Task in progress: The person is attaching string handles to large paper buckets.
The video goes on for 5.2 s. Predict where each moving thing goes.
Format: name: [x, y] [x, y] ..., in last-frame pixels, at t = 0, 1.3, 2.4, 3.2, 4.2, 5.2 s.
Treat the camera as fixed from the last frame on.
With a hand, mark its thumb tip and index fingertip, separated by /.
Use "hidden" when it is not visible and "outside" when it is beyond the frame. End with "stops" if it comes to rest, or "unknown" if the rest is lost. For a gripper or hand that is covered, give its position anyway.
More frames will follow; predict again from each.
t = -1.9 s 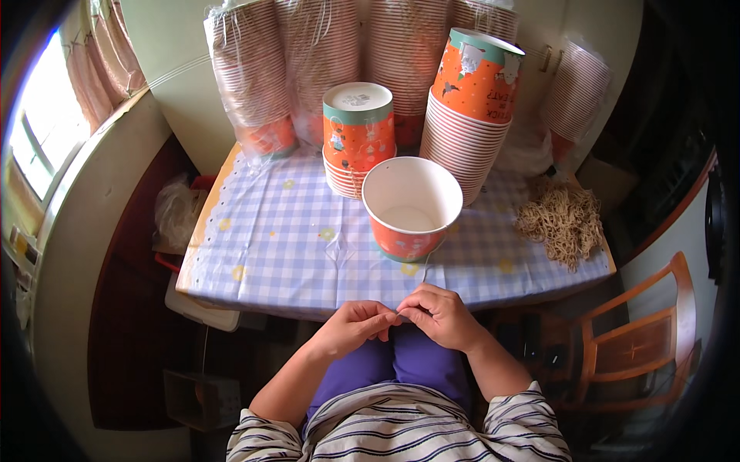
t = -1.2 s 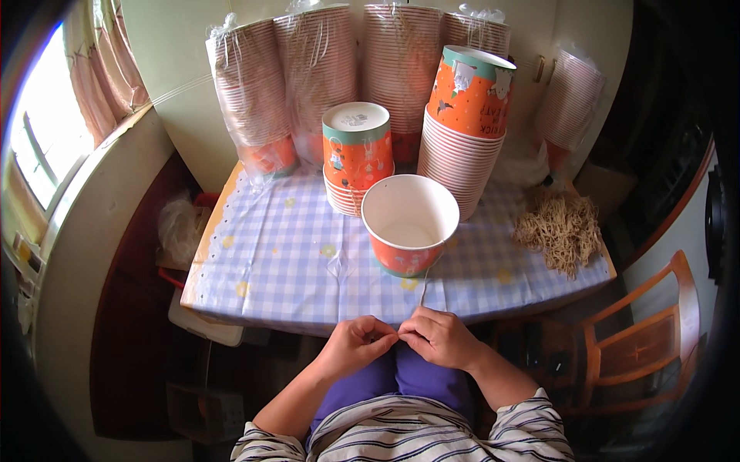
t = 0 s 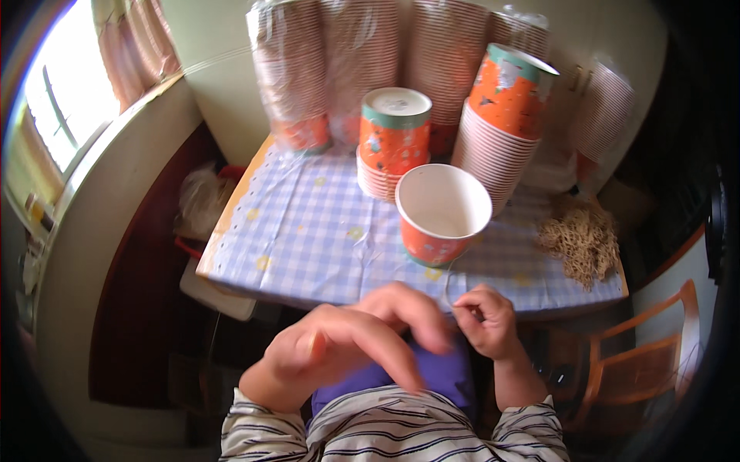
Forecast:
orange paper bucket: [441, 215] [441, 215] [441, 215] [441, 215] [438, 235] [443, 238]
piece of twine: [449, 289] [535, 225] [417, 221] [415, 217] [428, 255] [407, 251]
left hand: [309, 331]/[427, 380] [278, 393]/[401, 389] [408, 224]/[408, 217] [410, 224]/[413, 215] [391, 272]/[392, 273] [394, 258]/[398, 257]
right hand: [455, 310]/[459, 305] [566, 219]/[567, 219] [429, 221]/[428, 222] [425, 220]/[422, 219] [459, 269]/[456, 246] [413, 225]/[412, 220]

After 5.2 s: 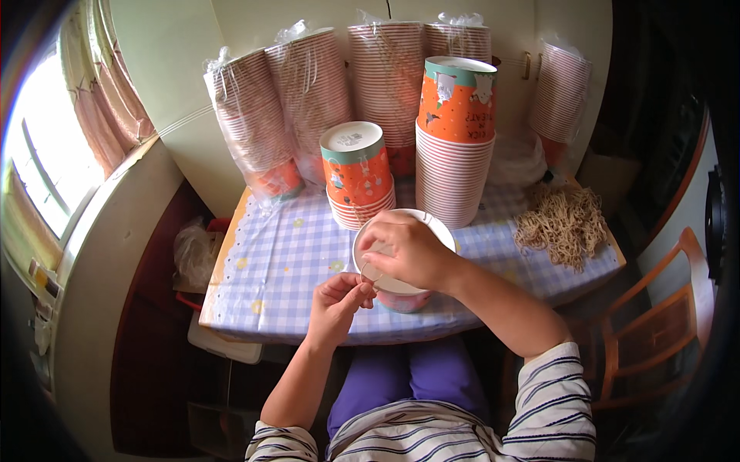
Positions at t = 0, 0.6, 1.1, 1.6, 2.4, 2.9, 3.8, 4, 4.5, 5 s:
orange paper bucket: [404, 261] [404, 261] [404, 261] [357, 256] stops
piece of twine: [373, 277] [371, 278] [384, 280] [365, 279] [360, 274] [360, 274] [357, 275] [356, 276] stops
left hand: [364, 285]/[368, 284] [362, 287]/[365, 284] [366, 307]/[361, 303] [366, 306]/[363, 304] [369, 313]/[366, 305] [367, 312]/[364, 307] [362, 311]/[363, 310] unknown
right hand: [373, 254]/[371, 249] [385, 283]/[385, 277] [388, 314]/[386, 306] [381, 301]/[371, 298] [380, 301]/[371, 298] [380, 301]/[371, 301] [382, 301]/[374, 299] [378, 302]/[370, 297] [382, 298]/[376, 298] [384, 300]/[376, 298]

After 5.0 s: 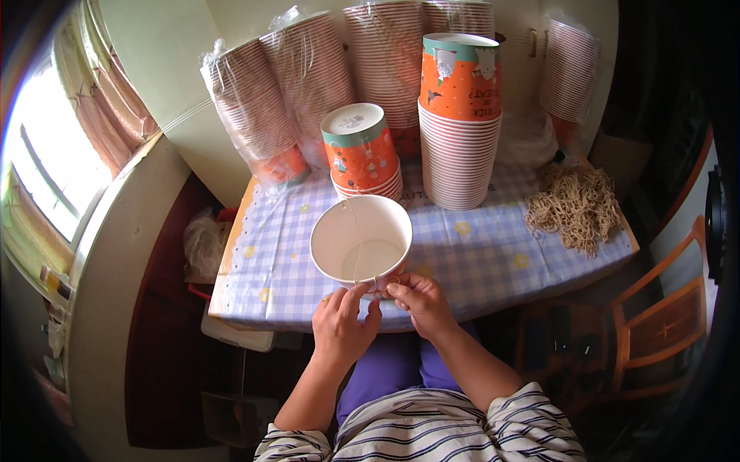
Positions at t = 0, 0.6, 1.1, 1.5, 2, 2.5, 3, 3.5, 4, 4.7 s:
piece of twine: [356, 261] [355, 260] [353, 259] [350, 260] [348, 259] [352, 261] [349, 264] [348, 275] [327, 272] [331, 267]
left hand: [374, 303]/[368, 288] [380, 301]/[376, 291] [373, 296]/[369, 295] [370, 304]/[368, 295] [368, 300]/[366, 296] [373, 304]/[372, 302] [371, 314]/[371, 305] [366, 322]/[370, 320] [364, 313]/[359, 295] [377, 303]/[378, 294]
right hand: [391, 286]/[383, 284] [386, 289]/[378, 286] [387, 284]/[384, 287] [389, 283]/[383, 287] [388, 282]/[384, 285] [386, 283]/[385, 281] [374, 302]/[372, 295] [391, 274]/[386, 275] [386, 280]/[379, 277] [383, 290]/[379, 286]

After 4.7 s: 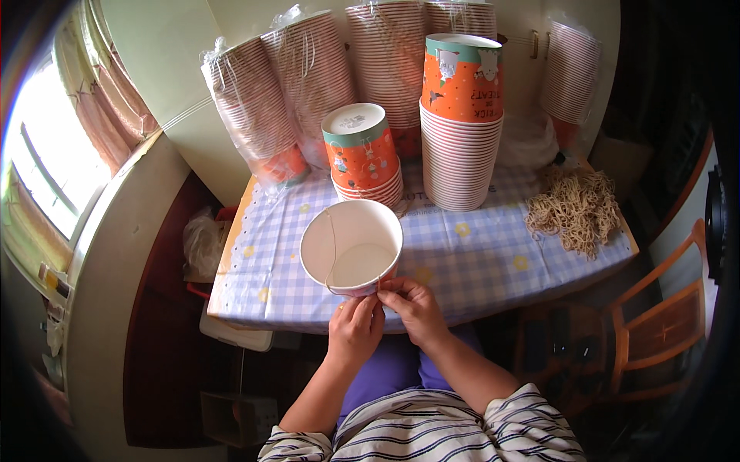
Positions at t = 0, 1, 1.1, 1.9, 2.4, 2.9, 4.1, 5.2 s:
piece of twine: [331, 268] [334, 267] [334, 267] [327, 275] [362, 198] [387, 284] [382, 284] [381, 286]
left hand: [376, 304]/[377, 295] [376, 312]/[380, 304] [376, 312]/[379, 304] [323, 310]/[322, 287] [328, 295]/[332, 269] [371, 291]/[366, 273] [379, 289]/[386, 265] [369, 284]/[377, 264]
right hand: [382, 292]/[378, 287] [380, 284]/[375, 281] [380, 284]/[375, 281] [377, 254]/[371, 242] [391, 208]/[381, 208] [400, 297]/[398, 285] [380, 291]/[378, 287] [385, 299]/[384, 294]

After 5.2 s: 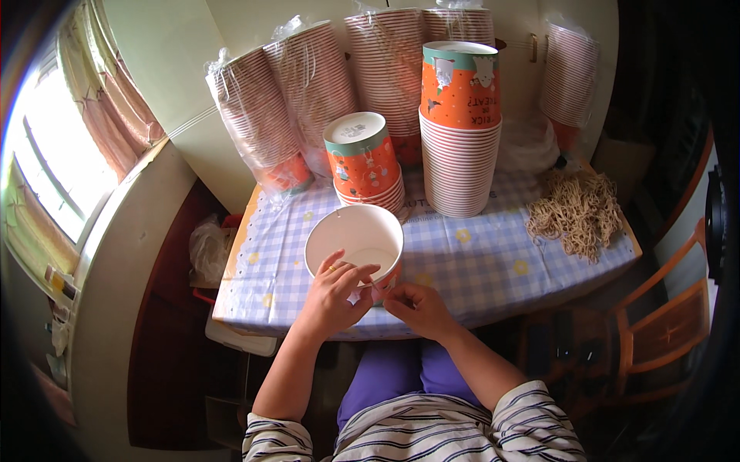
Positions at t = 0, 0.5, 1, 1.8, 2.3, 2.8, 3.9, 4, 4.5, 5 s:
orange paper bucket: [355, 252] [355, 253] [360, 250] [368, 254] [359, 256] [355, 246] [353, 243] [353, 243] [356, 248] [381, 223]
piece of twine: [382, 291] [379, 289] [382, 293] [392, 292] [411, 252] [404, 259] [406, 254] [405, 254] [372, 217] [336, 178]
left hand: [370, 290]/[377, 269] [373, 291]/[377, 268] [374, 291]/[381, 275] [328, 289]/[341, 280] [393, 292]/[390, 280] [388, 276]/[382, 261] [394, 256]/[386, 265] [394, 256]/[385, 265] [352, 284]/[350, 272] [366, 277]/[362, 271]
right hand: [386, 304]/[385, 300] [388, 297]/[387, 295] [385, 295]/[384, 295] [416, 287]/[417, 280] [412, 262]/[411, 253] [394, 267]/[394, 264] [396, 266]/[397, 260] [395, 266]/[396, 260] [400, 294]/[413, 281] [421, 270]/[430, 263]

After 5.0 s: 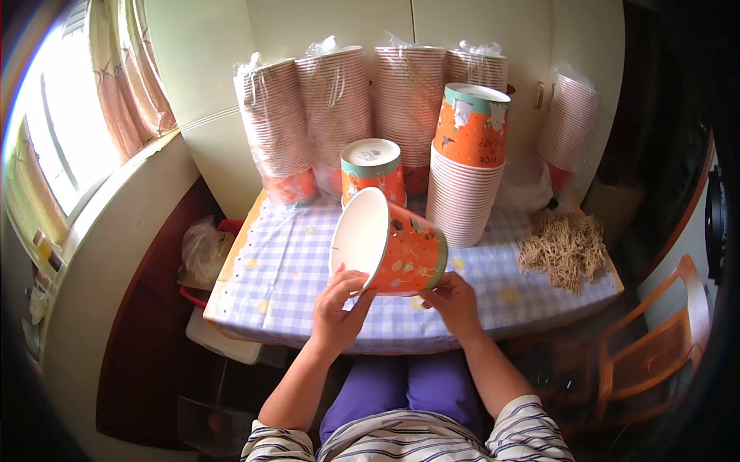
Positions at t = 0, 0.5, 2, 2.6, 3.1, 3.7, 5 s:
orange paper bucket: [387, 244] [391, 128] hidden [373, 176] stops
left hand: [372, 290]/[370, 284] [371, 285]/[370, 276] [375, 291]/[375, 286] [375, 292]/[376, 287] [375, 290]/[376, 286] [371, 291]/[369, 288] [369, 284]/[339, 260]
right hand: [420, 290]/[428, 285] [461, 142]/[459, 142] unknown

